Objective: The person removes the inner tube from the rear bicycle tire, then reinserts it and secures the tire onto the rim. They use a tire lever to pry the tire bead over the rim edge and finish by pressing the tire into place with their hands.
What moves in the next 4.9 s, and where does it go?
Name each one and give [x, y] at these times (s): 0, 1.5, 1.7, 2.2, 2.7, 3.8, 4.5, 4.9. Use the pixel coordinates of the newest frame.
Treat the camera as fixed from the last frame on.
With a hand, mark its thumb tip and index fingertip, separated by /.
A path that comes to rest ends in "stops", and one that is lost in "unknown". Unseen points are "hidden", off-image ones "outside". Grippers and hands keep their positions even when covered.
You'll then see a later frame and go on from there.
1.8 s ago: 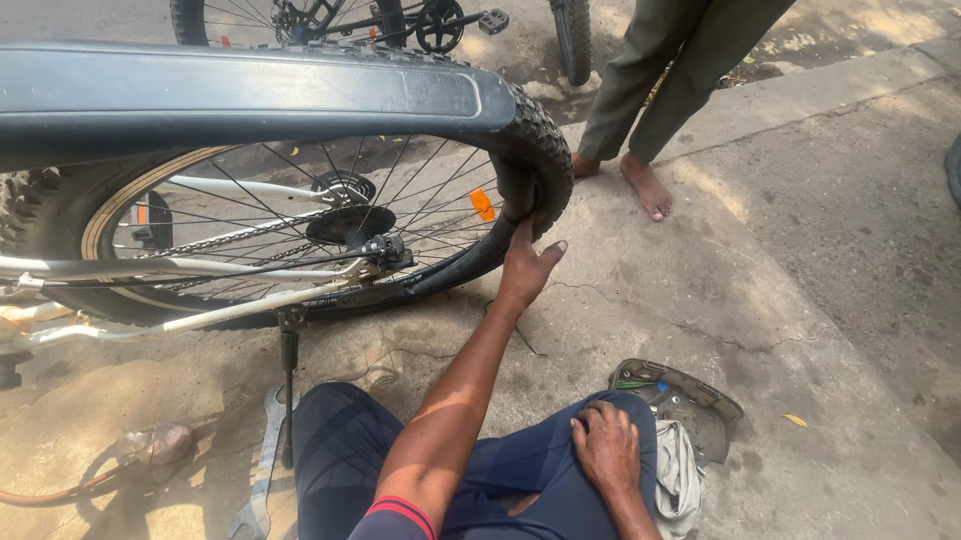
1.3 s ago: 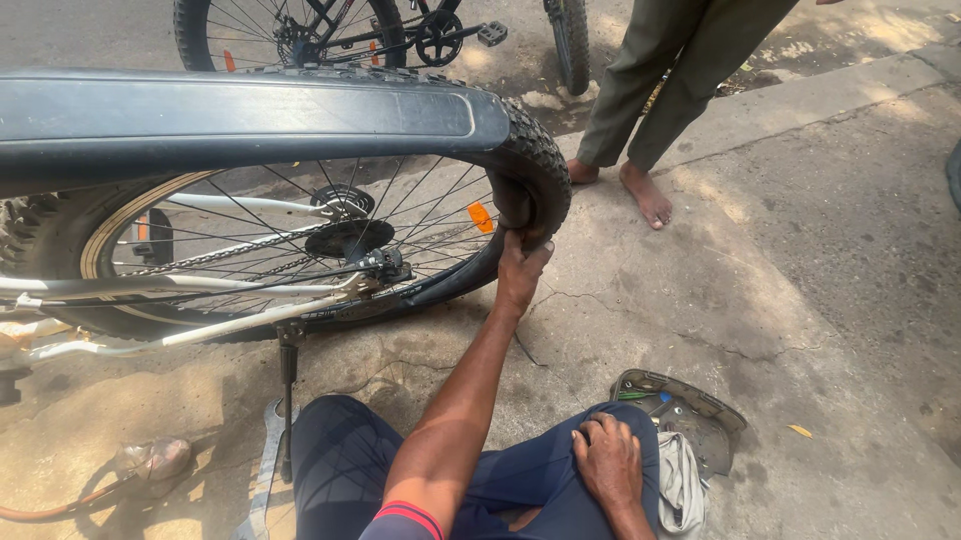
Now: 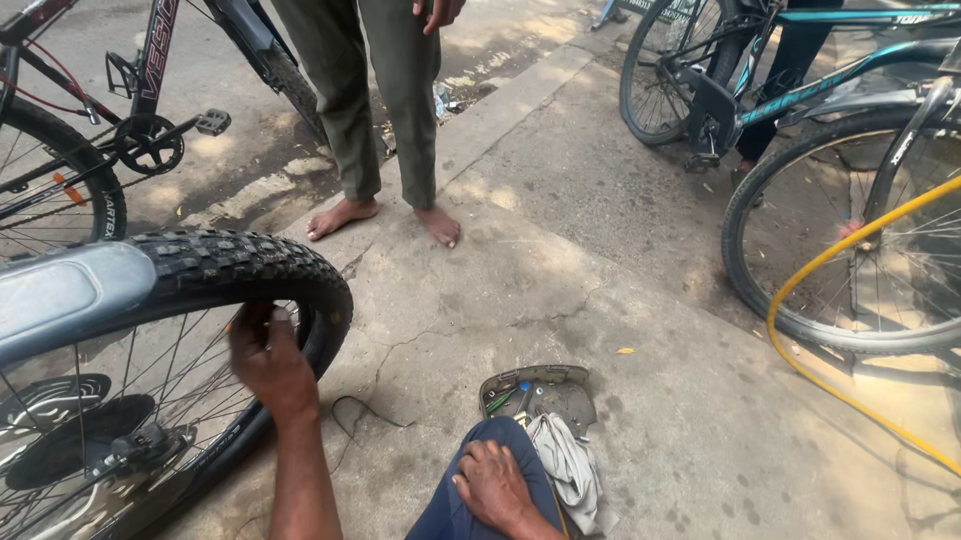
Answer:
bicycle wheel with knobby black tire and gear hub: [105, 405] [11, 426] [2, 435] outside outside outside outside outside
left hand: [285, 313]/[268, 298] [165, 244]/[156, 236] [168, 257]/[172, 246] [87, 315]/[100, 301] outside [246, 305]/[240, 279] [25, 392]/outside [52, 336]/[36, 287]

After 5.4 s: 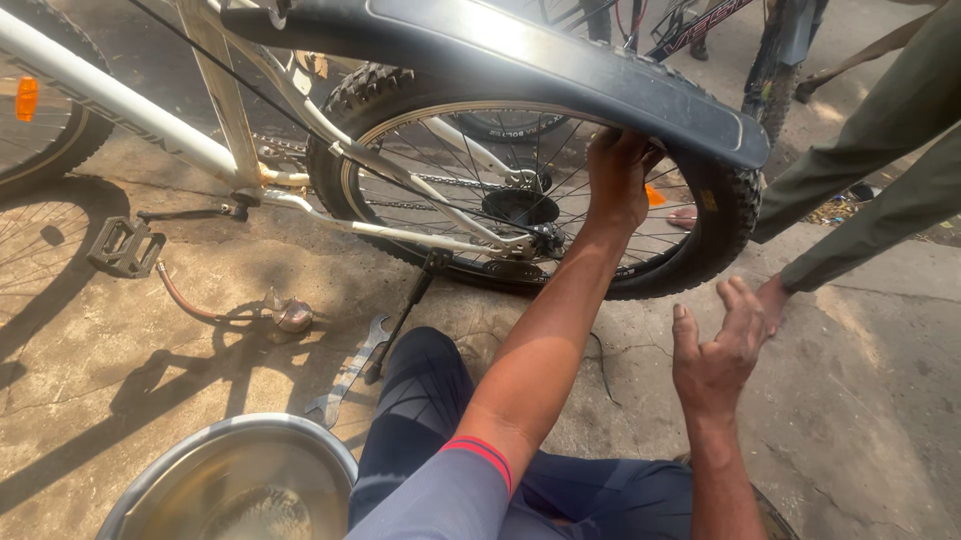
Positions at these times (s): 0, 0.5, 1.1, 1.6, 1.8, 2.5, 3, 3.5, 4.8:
bicycle wheel with knobby black tire and gear hub: [522, 180] [537, 193] [559, 193] [549, 191] [548, 189] [545, 187] [545, 193] [550, 191] [509, 172]
left hand: [643, 112]/[653, 119] [609, 128]/[610, 117] [629, 208]/[629, 196] [664, 220]/[666, 203] [671, 214]/[681, 193] [685, 190]/[685, 175] [677, 242]/[684, 220] [673, 228]/[674, 204] [707, 177]/[716, 167]
right hand: [678, 313]/[720, 288] [671, 167]/[743, 139] [670, 176]/[729, 137] [662, 173]/[731, 137] [655, 174]/[729, 137] [661, 185]/[691, 129] [652, 182]/[689, 131] [651, 183]/[696, 130] [701, 182]/[768, 91]

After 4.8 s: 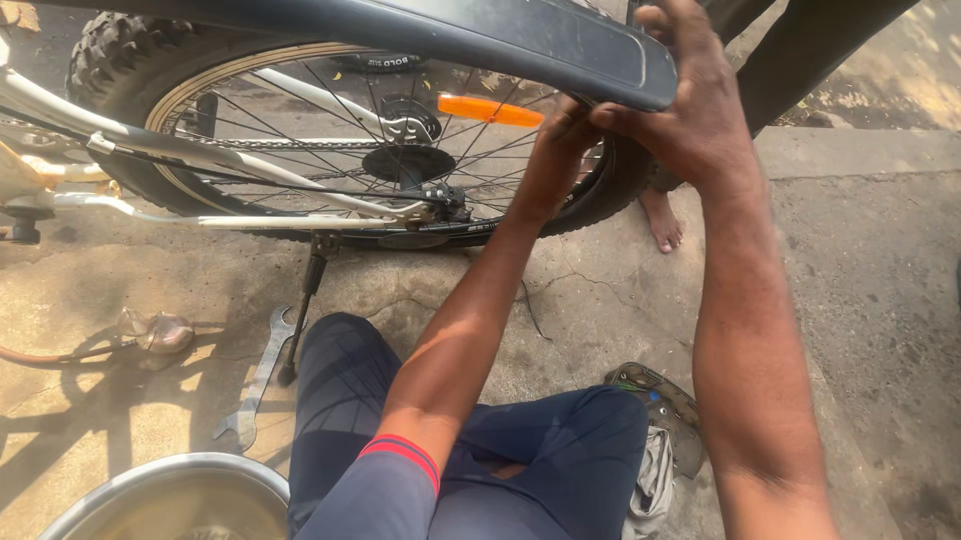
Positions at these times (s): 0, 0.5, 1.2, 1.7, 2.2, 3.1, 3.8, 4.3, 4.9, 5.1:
bicycle wheel with knobby black tire and gear hub: [383, 135] [383, 134] [377, 131] [376, 133] [397, 159] stops
light grey cloth rag: [653, 480] [653, 480] [653, 480] [653, 480] [653, 480] [654, 498] outside [735, 535] [735, 535] hidden
screwdriver with reddish-brown handle: hidden hidden hidden hidden hidden hidden [641, 525] [645, 519] [637, 448] [634, 419]
left hand: [604, 113]/[611, 98] [602, 193]/[599, 165] [606, 185]/[606, 170] [597, 196]/[599, 182] [446, 312]/[451, 300] [361, 397]/[358, 363] [357, 395]/[353, 363] [363, 396]/[359, 364] [379, 380]/[372, 350] [402, 349]/[395, 315]
right hand: [599, 126]/[659, 9] [602, 370]/[622, 345] [603, 389]/[620, 377] [602, 389]/[618, 378] [589, 398]/[605, 390] [654, 518]/[665, 508] outside [634, 537]/[640, 535] [629, 505]/[643, 510] [653, 463]/[665, 469]

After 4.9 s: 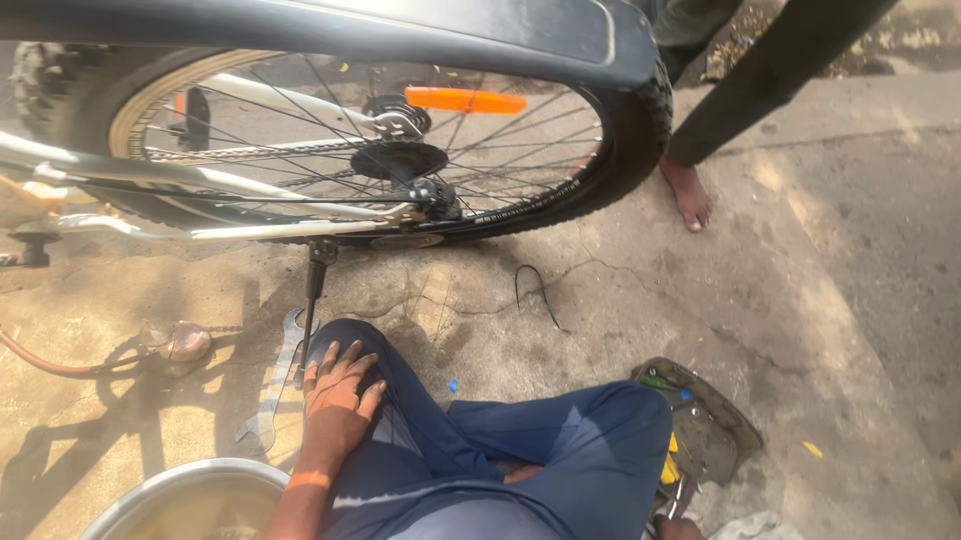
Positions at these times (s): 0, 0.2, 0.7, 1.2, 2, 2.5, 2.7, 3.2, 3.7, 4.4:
bicycle wheel with knobby black tire and gear hub: [375, 132] [375, 132] [375, 132] [392, 126] [383, 129] [380, 129] [378, 129] [371, 129] [362, 130] [395, 132]
screwdriver with reddish-brown handle: [660, 444] [655, 416] [638, 330] [572, 214] [661, 162] [687, 134] [686, 141] [692, 148] [742, 301] [622, 402]
left hand: [382, 385]/[375, 353] [400, 355]/[391, 320] [564, 162]/[545, 103] [579, 92]/[571, 70] [589, 77]/[570, 77] [614, 69]/[577, 74] [614, 73]/[579, 78] [611, 70]/[586, 67] [606, 152]/[569, 98] [631, 164]/[632, 147]
right hand: [655, 499]/[670, 504] [679, 458]/[692, 464] [632, 327]/[635, 327] [581, 196]/[564, 199] [650, 163]/[658, 160] [686, 141]/[689, 127] [678, 160]/[692, 153] [677, 173]/[684, 168] [740, 323]/[744, 322] [618, 404]/[625, 401]

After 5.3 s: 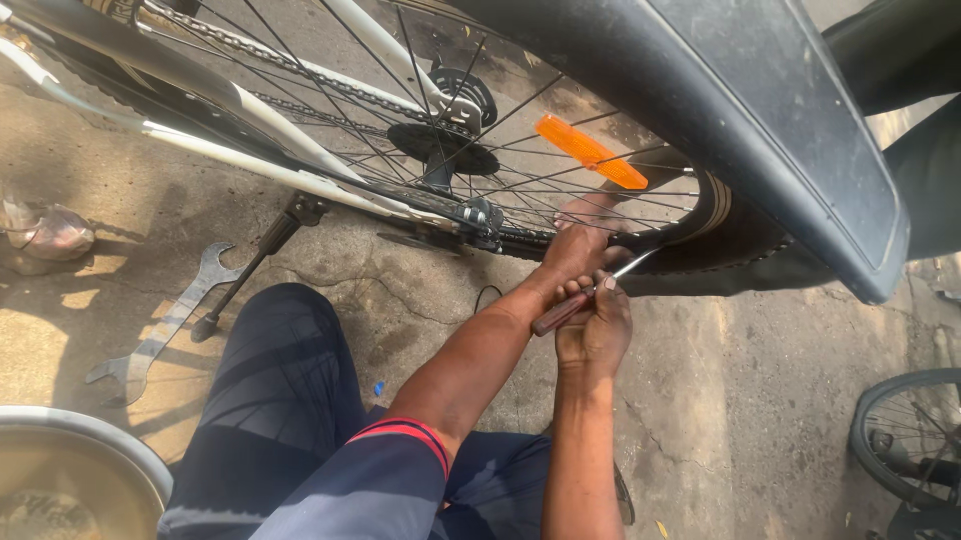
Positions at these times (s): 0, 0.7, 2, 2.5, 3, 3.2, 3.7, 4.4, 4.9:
bicycle wheel with knobby black tire and gear hub: [435, 117] [435, 116] [446, 103] [449, 108] [463, 122] [455, 132] [440, 133] stops
screwdriver with reddish-brown handle: [592, 289] [608, 282] hidden hidden [765, 265] [780, 288] [774, 296] [602, 310] [592, 256]
left hand: [625, 259]/[624, 234] [624, 259]/[626, 236] [580, 139]/[581, 110] [634, 116]/[638, 66] [666, 142]/[685, 141] [679, 137]/[694, 140] [697, 147]/[694, 149] [676, 142]/[689, 140] [652, 136]/[669, 132]

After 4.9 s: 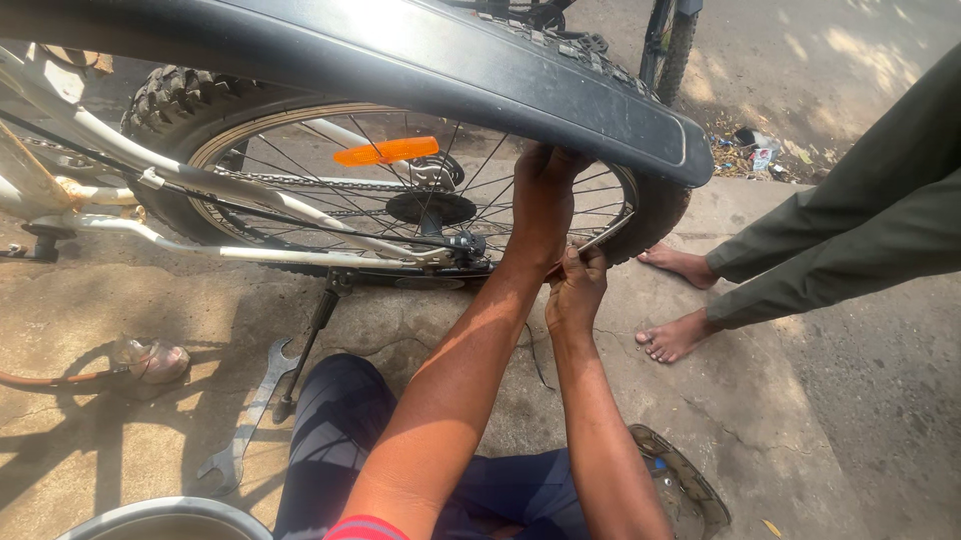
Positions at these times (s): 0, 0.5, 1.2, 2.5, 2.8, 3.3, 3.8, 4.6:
screwdriver with reddish-brown handle: [581, 251] [620, 274] [592, 244] [609, 268] [664, 264] [705, 219] [700, 216] [686, 343]
left hand: [569, 136]/[585, 130] [574, 136]/[587, 131] [570, 132]/[585, 126] [576, 133]/[588, 126] [577, 135]/[589, 129] [619, 202]/[590, 164] [656, 167]/[622, 171] [654, 173]/[631, 167]
right hand: [572, 250]/[577, 243] [613, 279]/[620, 264] [581, 249]/[589, 232] [618, 246]/[605, 248] [653, 250]/[641, 255] [699, 225]/[714, 223] [692, 228]/[706, 228] [680, 345]/[681, 355]

